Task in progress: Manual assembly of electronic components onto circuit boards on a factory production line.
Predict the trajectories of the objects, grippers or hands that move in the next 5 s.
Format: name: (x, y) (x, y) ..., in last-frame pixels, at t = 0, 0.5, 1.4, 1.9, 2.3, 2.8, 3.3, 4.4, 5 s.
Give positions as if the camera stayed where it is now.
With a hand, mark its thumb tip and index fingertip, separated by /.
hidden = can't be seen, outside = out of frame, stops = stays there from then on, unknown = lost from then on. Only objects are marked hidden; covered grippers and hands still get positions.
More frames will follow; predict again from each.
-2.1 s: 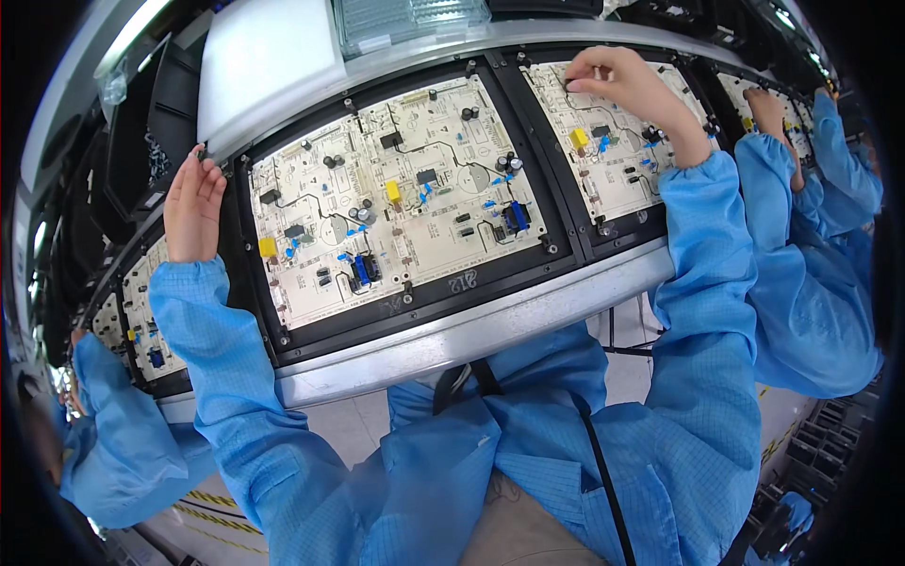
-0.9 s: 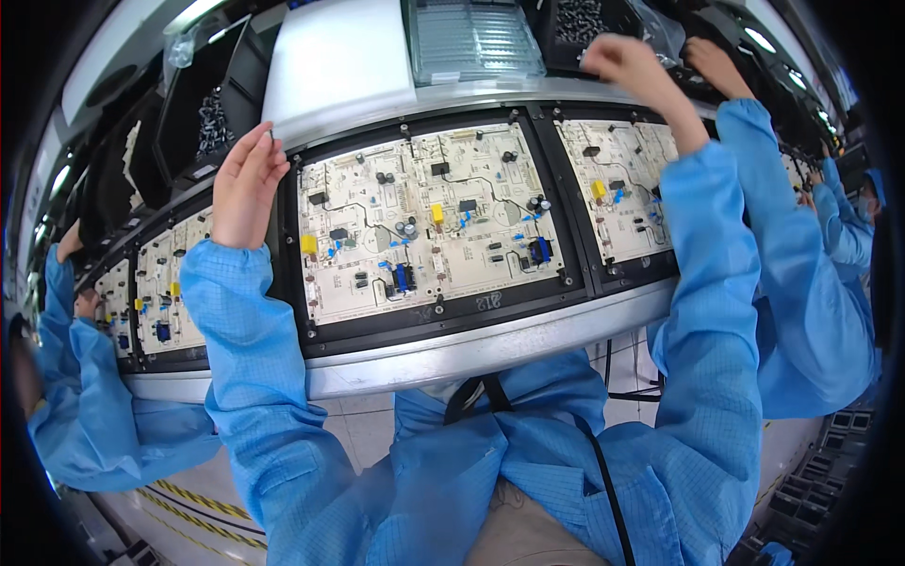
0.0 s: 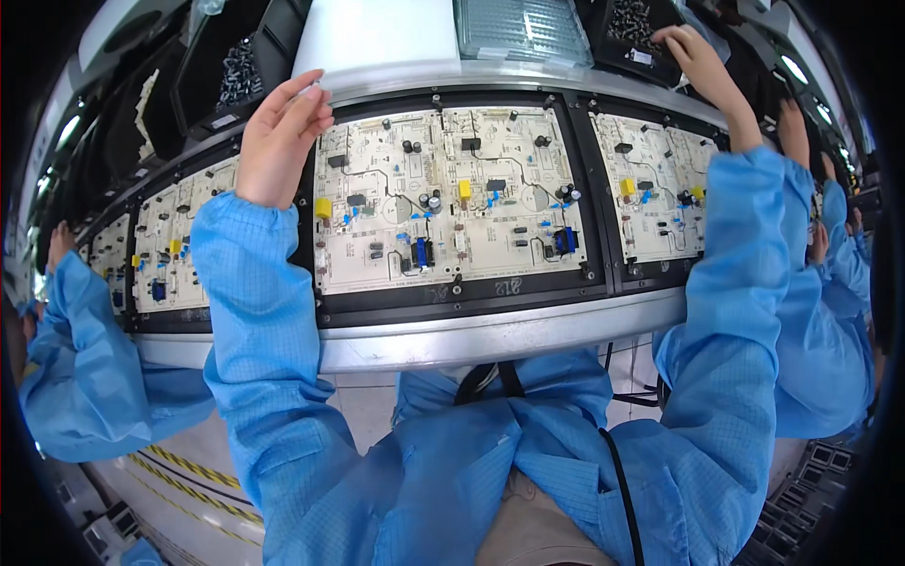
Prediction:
black cylindrical capacitor: (314, 85) (334, 97) (332, 92) (337, 92) (322, 81) (343, 94) (390, 99) (603, 165) (666, 235)
small black capacitor: (652, 40) (649, 139) (654, 144) (655, 146) (657, 147) hidden hidden hidden hidden
left hand: (313, 90)/(322, 75) (325, 102)/(335, 89) (321, 96)/(330, 86) (325, 95)/(335, 82) (305, 87)/(313, 73) (331, 102)/(340, 90) (388, 107)/(395, 93) (595, 171)/(597, 157) (667, 250)/(667, 234)
right hand: (667, 43)/(659, 35) (655, 146)/(657, 143) (659, 150)/(653, 140) (661, 149)/(657, 140) (661, 150)/(658, 141) (586, 53)/(587, 46) outside (660, 165)/(659, 156) (650, 154)/(649, 142)

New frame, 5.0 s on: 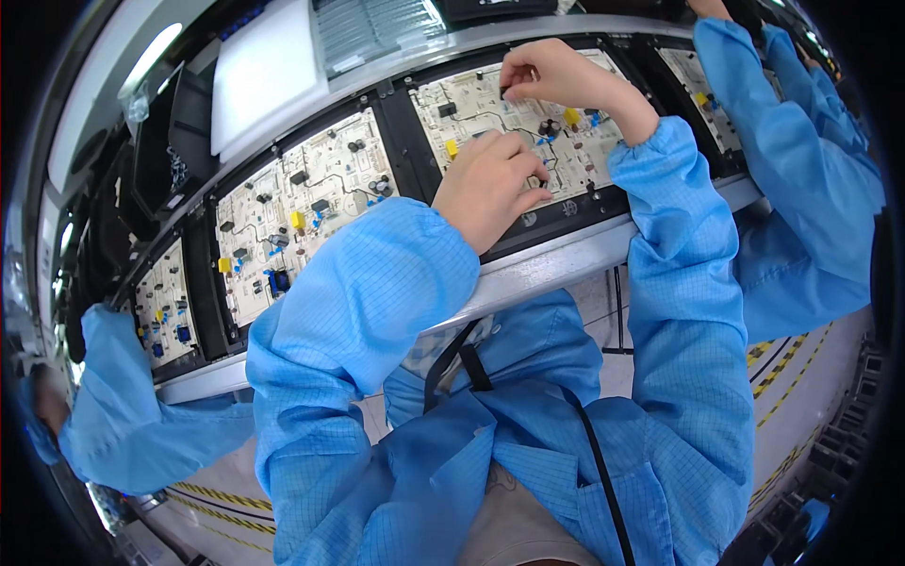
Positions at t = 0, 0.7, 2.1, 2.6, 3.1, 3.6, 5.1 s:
black rectangular component: (503, 93) (514, 89) (557, 76) stops
left hand: (544, 199)/(537, 180) (537, 196)/(528, 176) (362, 106)/(345, 89) (181, 138)/(180, 140) (220, 145)/(218, 138) (219, 137)/(220, 129) (253, 102)/(253, 91)
right hand: (511, 97)/(508, 84) (514, 92)/(512, 81) (555, 77)/(550, 69) (573, 91)/(571, 81) (352, 15)/outside (288, 2)/outside (585, 174)/(570, 151)

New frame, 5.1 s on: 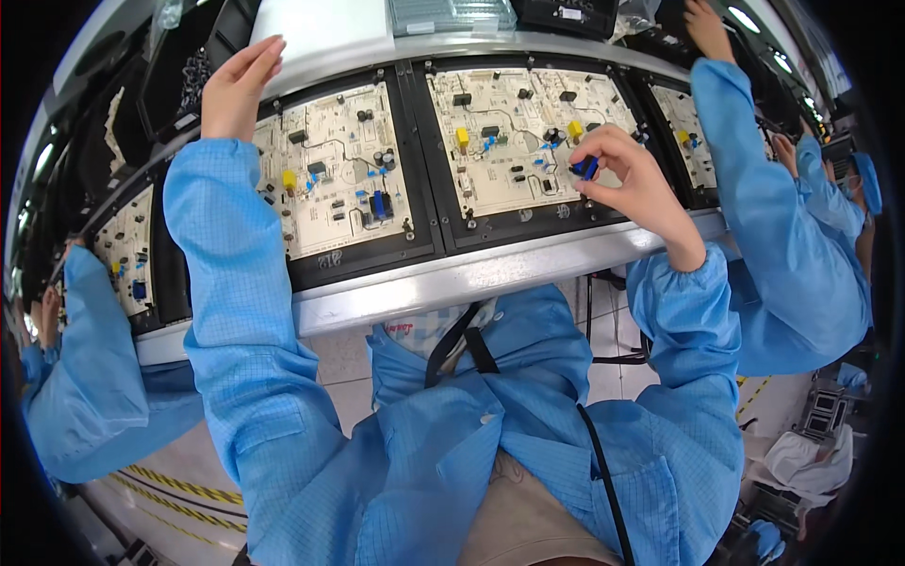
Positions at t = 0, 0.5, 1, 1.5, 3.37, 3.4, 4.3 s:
blue and black transformer: (584, 167) (562, 172) stops
black cylindrical capacitor: hidden (297, 52) (283, 50) hidden (362, 49) (362, 50) (378, 47)
left hand: (276, 48)/(277, 39) (283, 49)/(296, 39) (270, 43)/(287, 46) (283, 44)/(290, 35) (354, 49)/(363, 45) (354, 50)/(363, 46) (371, 47)/(380, 42)
right hand: (584, 185)/(575, 161) (574, 190)/(563, 161) (569, 191)/(564, 160) (575, 188)/(568, 160) outside outside outside

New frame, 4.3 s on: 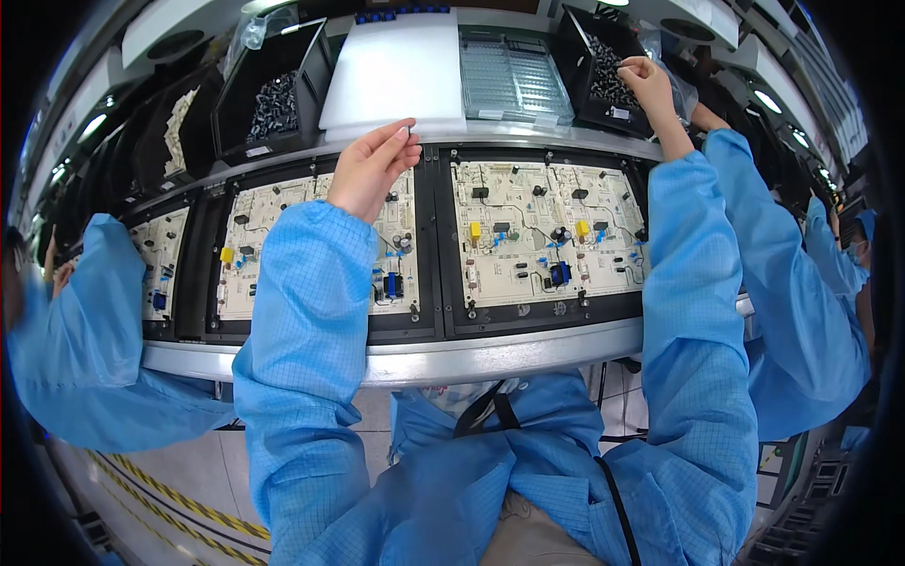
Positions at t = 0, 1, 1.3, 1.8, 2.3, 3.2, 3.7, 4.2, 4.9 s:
black cylindrical capacitor: (409, 130) (423, 137) (428, 139) (430, 144) (443, 140) (626, 268) (618, 266) hidden hidden
small black capacitor: (619, 68) (637, 252) (639, 186) (620, 193) (621, 191) (628, 199) (641, 199) (650, 201) (650, 201)
left hand: (401, 131)/(411, 124) (415, 137)/(424, 134) (420, 138)/(429, 136) (424, 143)/(432, 139) (439, 142)/(445, 132) (625, 278)/(627, 268) (619, 276)/(619, 266) (625, 277)/(623, 273) (643, 250)/(646, 245)
right hand: (619, 69)/(621, 66) (638, 257)/(635, 242) (640, 191)/(636, 183) (620, 193)/(618, 187) (618, 192)/(615, 185) (607, 194)/(608, 183) (611, 185)/(615, 175) (621, 146)/(620, 137) (429, 25)/(426, 8)

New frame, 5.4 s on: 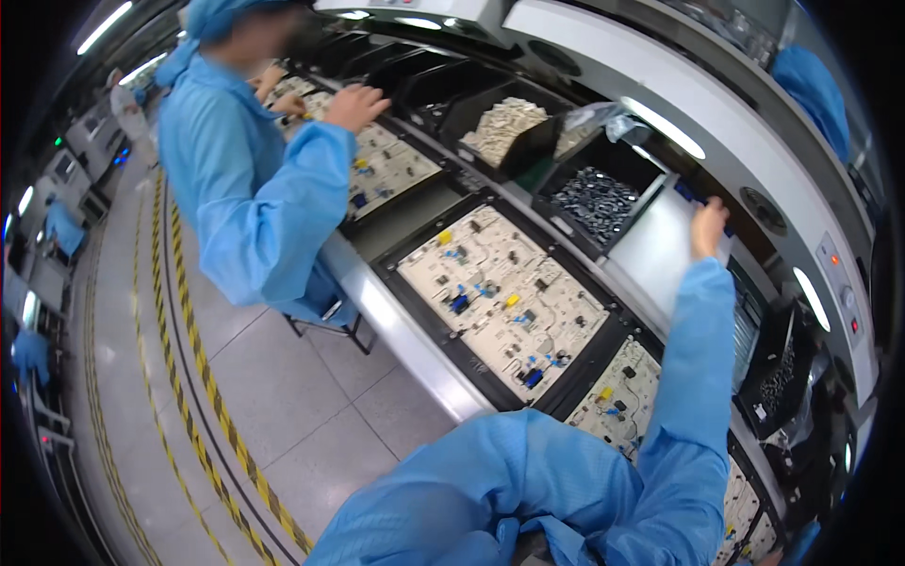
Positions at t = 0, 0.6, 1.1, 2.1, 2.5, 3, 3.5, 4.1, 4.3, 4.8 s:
blue and black transformer: hidden (757, 411) (724, 482) (671, 510) stops
black cylindrical capacitor: hidden hidden hidden hidden hidden (644, 204) (646, 305) (660, 338) (666, 346) (668, 348)
left hand: (709, 449)/(712, 443) (665, 480)/(672, 463) (637, 190)/(636, 183) (578, 177)/(577, 171) (610, 176)/(603, 168) (647, 204)/(647, 193) (640, 308)/(650, 297) (653, 337)/(659, 329) (660, 346)/(665, 338) (664, 352)/(670, 344)
right hand: (705, 205)/(713, 200) (751, 415)/(763, 403) (714, 481)/(729, 475) (665, 522)/(680, 503) (661, 515)/(676, 499) (655, 519)/(672, 505) (727, 431)/(738, 418) (757, 316)/(765, 321) (764, 317)/(768, 321) (740, 290)/(747, 301)

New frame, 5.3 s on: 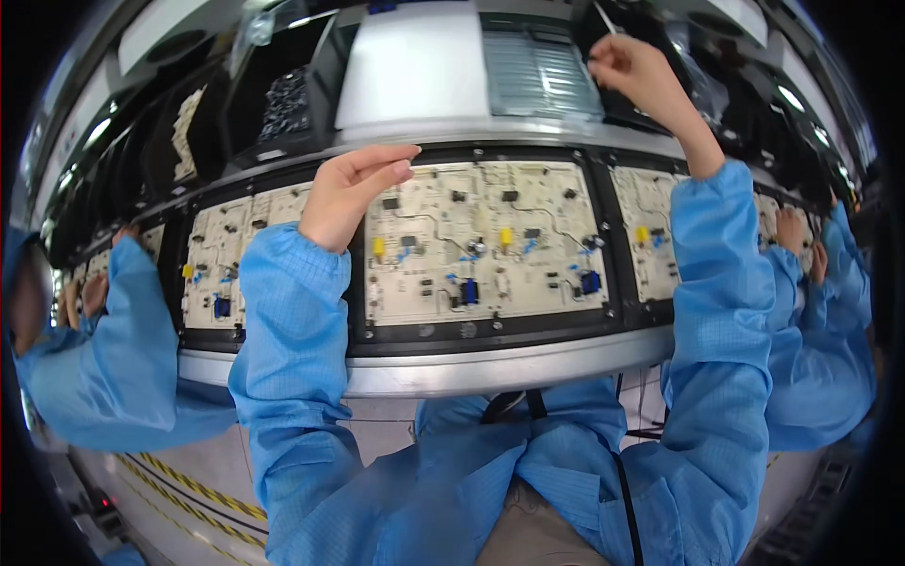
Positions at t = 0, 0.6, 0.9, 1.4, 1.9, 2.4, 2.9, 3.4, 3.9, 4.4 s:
black cylindrical capacitor: (413, 158) (597, 239) hidden hidden hidden (591, 242) (592, 237) (610, 240) (627, 252) (468, 182)
black rectangular component: (593, 64) (625, 190) (637, 188) (647, 200) (627, 190) (632, 196) (638, 198) (638, 198) (638, 198) hidden
left hand: (409, 169)/(417, 153) (590, 243)/(597, 232) (676, 384)/(680, 369) (714, 475)/(721, 456) (605, 265)/(614, 260) (580, 243)/(591, 236) (586, 236)/(594, 231) (603, 243)/(616, 238) (598, 235)/(611, 231) (469, 197)/(477, 175)
right hand: (594, 66)/(596, 59) (631, 200)/(630, 190) (642, 190)/(640, 184) (675, 218)/(663, 203) (635, 193)/(631, 184) (640, 200)/(637, 188) (773, 146)/(768, 135) (731, 129)/(729, 134) (740, 176)/(738, 172) (643, 149)/(636, 137)

